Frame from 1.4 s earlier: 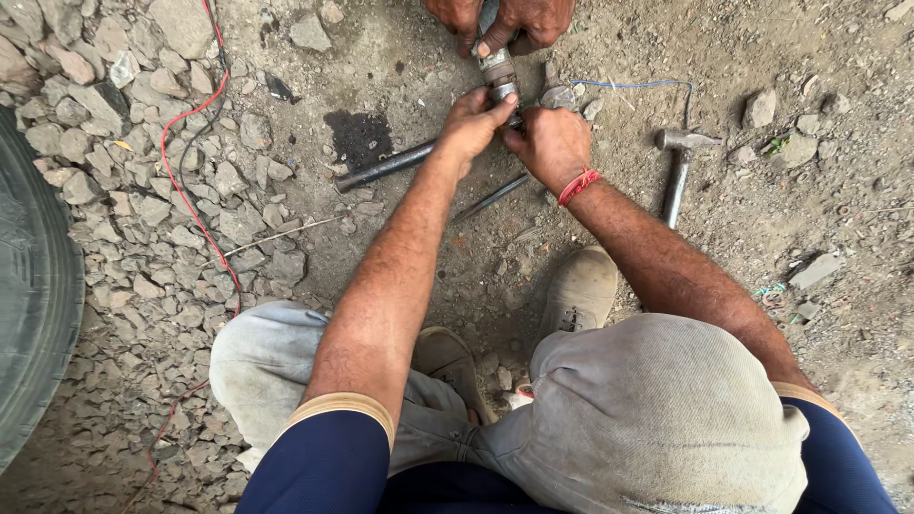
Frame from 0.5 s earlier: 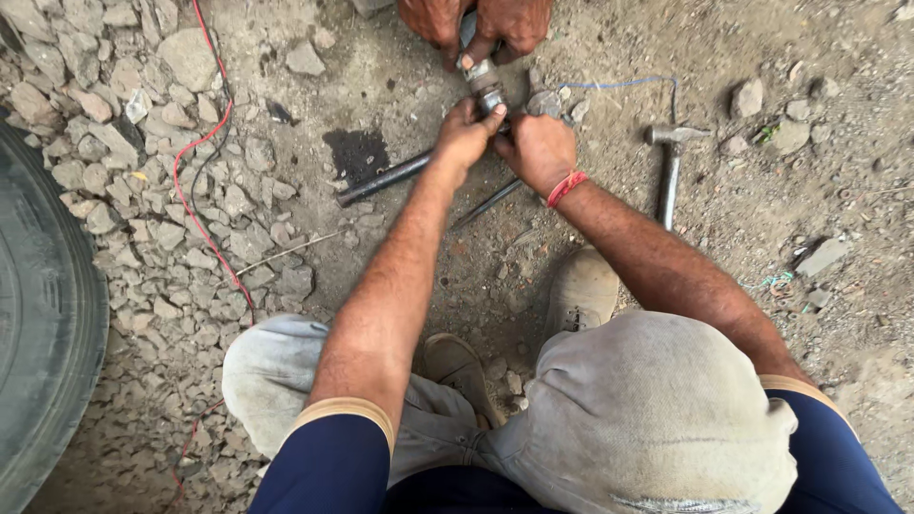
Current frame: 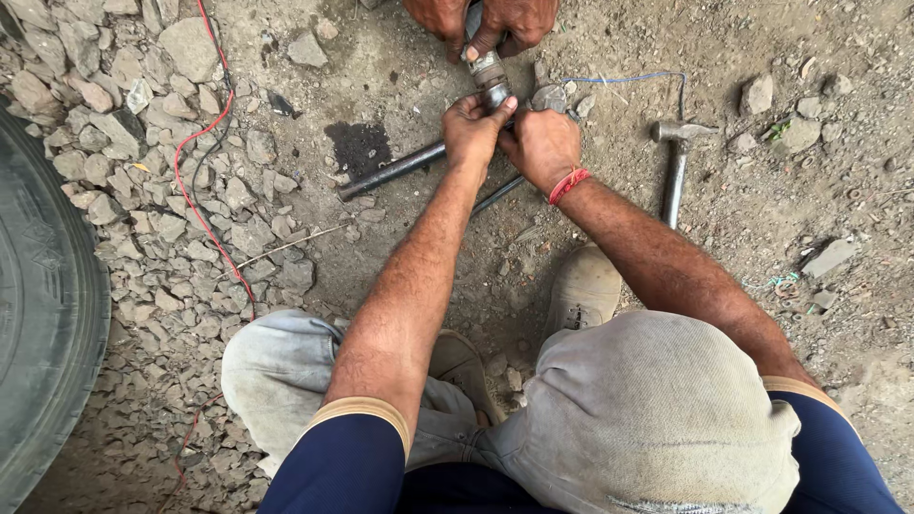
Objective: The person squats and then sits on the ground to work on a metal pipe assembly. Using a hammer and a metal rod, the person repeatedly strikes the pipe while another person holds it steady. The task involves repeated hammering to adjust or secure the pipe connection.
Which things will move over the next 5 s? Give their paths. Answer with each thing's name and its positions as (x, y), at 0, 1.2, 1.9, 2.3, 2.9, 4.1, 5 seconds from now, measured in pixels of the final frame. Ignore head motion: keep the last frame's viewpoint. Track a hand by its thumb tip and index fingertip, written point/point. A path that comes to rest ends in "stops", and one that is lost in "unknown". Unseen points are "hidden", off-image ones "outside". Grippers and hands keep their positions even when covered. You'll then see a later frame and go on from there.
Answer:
left hand: (522, 85)/(505, 79) (524, 81)/(507, 78) (523, 79)/(514, 77) (528, 78)/(484, 79) (529, 82)/(496, 79) (527, 81)/(514, 83) (527, 84)/(511, 86)
right hand: (499, 135)/(522, 136) (492, 135)/(518, 135) (490, 133)/(515, 134) (491, 139)/(515, 136) (495, 139)/(517, 136) (503, 133)/(526, 134) (517, 145)/(522, 138)

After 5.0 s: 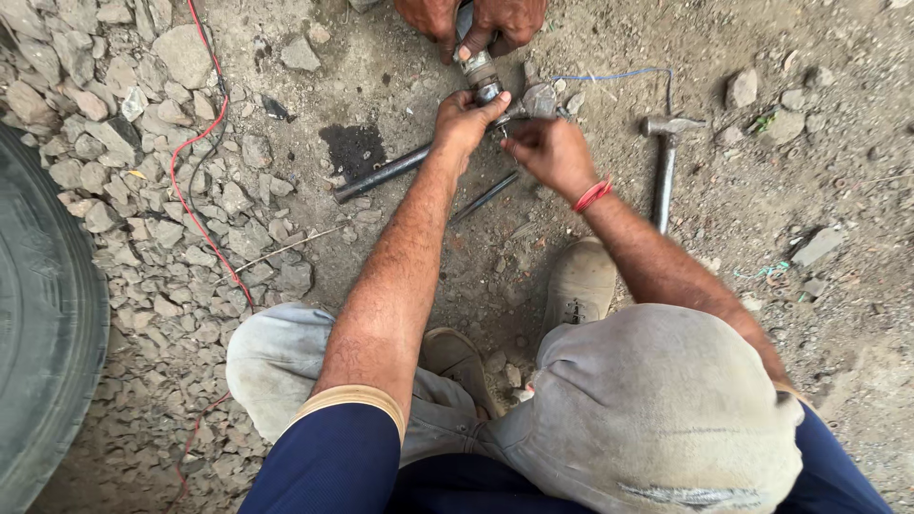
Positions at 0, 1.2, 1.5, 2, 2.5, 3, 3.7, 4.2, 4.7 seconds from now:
small steel-handled hammer: (665, 177) (665, 177) (665, 177) (665, 177) (665, 179) (660, 182) (666, 176) (728, 187) (677, 232)
thin dark metal rod (chisel): (486, 197) (486, 197) (486, 197) (486, 197) (500, 184) (560, 193) (533, 123) (546, 120) (553, 130)
left hand: (518, 83)/(502, 86) (503, 85)/(491, 91) (509, 88)/(500, 90) (510, 89)/(500, 91) (500, 191)/(496, 168) (565, 201)/(591, 196) (568, 160)/(583, 149) (560, 131)/(579, 108) (556, 131)/(574, 112)
right hand: (509, 144)/(514, 137) (496, 141)/(513, 129) (481, 136)/(515, 133) (488, 139)/(512, 133) (637, 175)/(662, 177) (655, 222)/(668, 216) (650, 208)/(654, 209) (670, 218)/(672, 227) (641, 239)/(654, 259)

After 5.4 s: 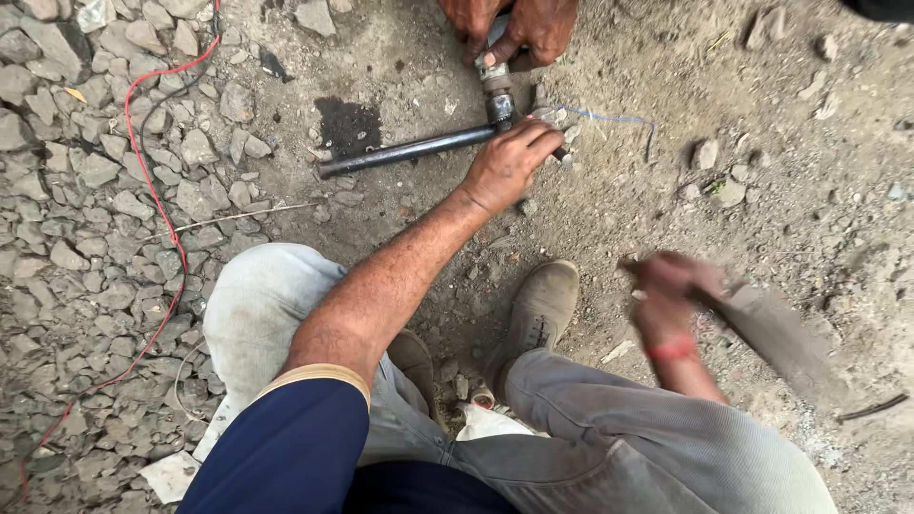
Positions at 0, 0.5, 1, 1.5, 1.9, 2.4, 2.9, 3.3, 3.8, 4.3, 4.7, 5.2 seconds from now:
small steel-handled hammer: (750, 326) (636, 226) (645, 226) (617, 235) (610, 212) (646, 199) (622, 237) (685, 226) (654, 206) (638, 243) (710, 272) (693, 219)
thin dark metal rod (chisel): (543, 141) (553, 160) (546, 157) (536, 158) (540, 146) (546, 148) (544, 152) (546, 146) (545, 147) (548, 150) (540, 142) (542, 143)
left hand: (539, 147)/(562, 132) (561, 172)/(577, 164) (547, 171)/(560, 158) (540, 166)/(555, 152) (536, 151)/(556, 139) (551, 156)/(565, 147) (549, 161)/(561, 149) (535, 148)/(559, 134) (547, 153)/(562, 141) (543, 159)/(565, 141) (537, 146)/(556, 133) (541, 149)/(559, 136)
right hand: (643, 257)/(638, 271) (609, 263)/(612, 278) (613, 262)/(619, 280) (603, 262)/(620, 282) (607, 253)/(617, 265) (628, 247)/(629, 250) (614, 258)/(627, 264) (653, 254)/(645, 250) (629, 251)/(634, 259) (606, 257)/(616, 281) (644, 263)/(635, 267) (648, 247)/(643, 267)

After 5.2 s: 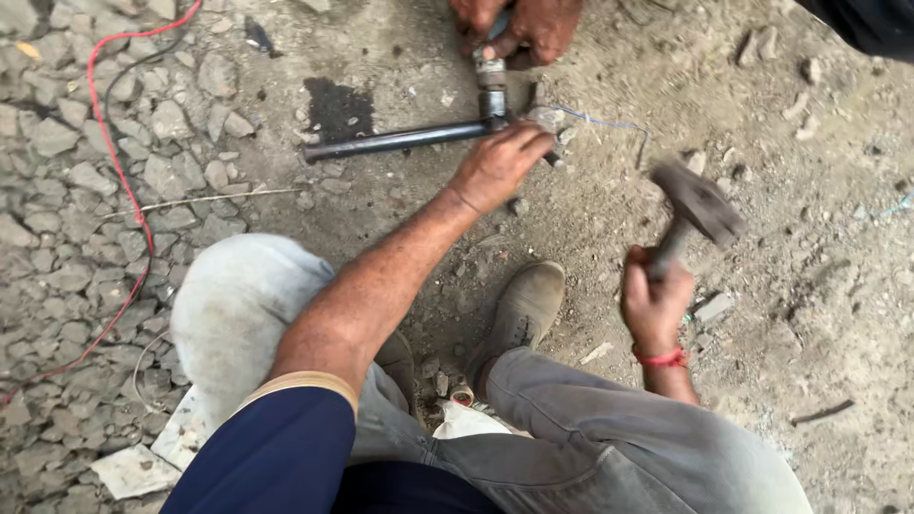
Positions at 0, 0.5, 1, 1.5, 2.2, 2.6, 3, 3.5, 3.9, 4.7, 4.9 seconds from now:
small steel-handled hammer: (680, 228) (635, 230) (599, 206) (614, 194) (578, 209) (743, 302) (648, 211) (629, 211) (622, 224) (756, 299) (627, 224)
right hand: (634, 253)/(627, 272) (604, 258)/(610, 283) (602, 247)/(605, 254) (607, 247)/(610, 259) (589, 249)/(600, 250) (688, 265)/(690, 265) (608, 252)/(610, 270) (594, 252)/(600, 269) (592, 253)/(600, 273) (631, 244)/(635, 249) (601, 265)/(604, 276)

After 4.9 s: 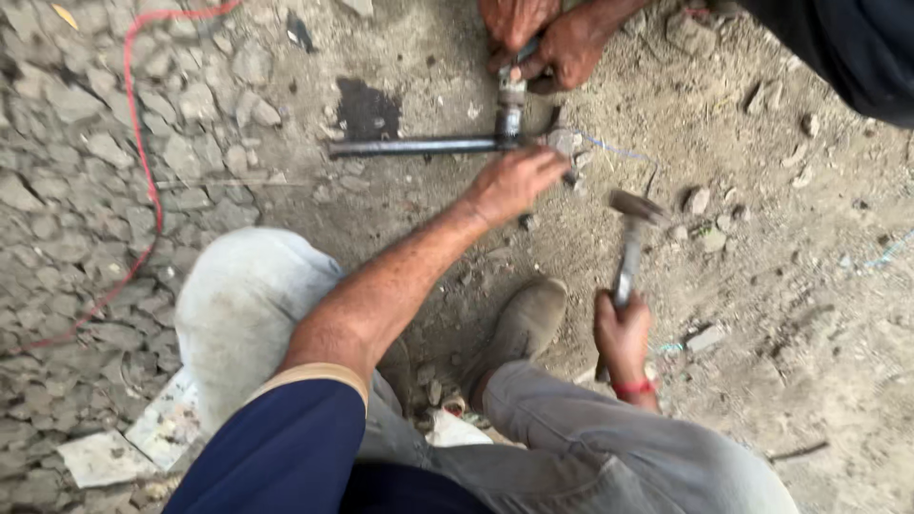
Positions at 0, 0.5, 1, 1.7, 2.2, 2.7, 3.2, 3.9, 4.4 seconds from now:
small steel-handled hammer: (630, 250) (634, 243) (631, 244) (593, 232) (822, 415) (645, 231) (637, 235) (612, 264) (841, 371)
thin dark metal rod (chisel): (554, 163) (549, 172) (547, 169) (551, 160) (549, 154) (563, 184) (546, 173) (538, 162) (545, 155)
left hand: (549, 175)/(569, 163) (548, 190)/(561, 182) (546, 186)/(559, 178) (536, 165)/(562, 150) (537, 161)/(561, 147) (559, 191)/(577, 186) (544, 188)/(558, 175) (529, 168)/(550, 154) (542, 161)/(557, 146)
right hand: (601, 287)/(603, 298) (598, 280)/(600, 295) (593, 279)/(595, 295) (585, 268)/(590, 276) (699, 289)/(704, 300) (604, 275)/(606, 291) (597, 277)/(599, 293) (596, 275)/(611, 292) (674, 292)/(721, 315)

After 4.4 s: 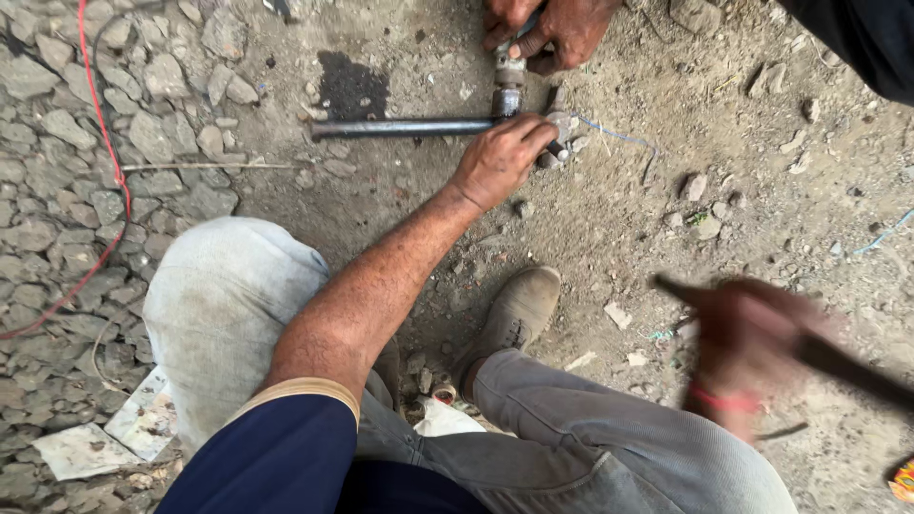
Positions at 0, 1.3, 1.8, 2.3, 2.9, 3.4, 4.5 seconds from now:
small steel-handled hammer: (828, 360) (620, 230) (583, 208) (641, 206) (613, 208) (585, 191) (585, 191)
thin dark metal rod (chisel): (540, 138) (534, 154) (532, 142) (544, 133) (535, 202) (466, 156) (466, 156)
left hand: (536, 145)/(552, 130) (529, 165)/(546, 152) (529, 148)/(548, 132) (537, 144)/(553, 127) (543, 215)/(540, 200) (482, 230)/(481, 216) (399, 417)/(401, 407)
right hand: (666, 280)/(712, 302) (592, 264)/(600, 286) (587, 249)/(595, 257) (641, 253)/(646, 256) (589, 232)/(591, 238) (608, 297)/(597, 285) (535, 368)/(543, 357)

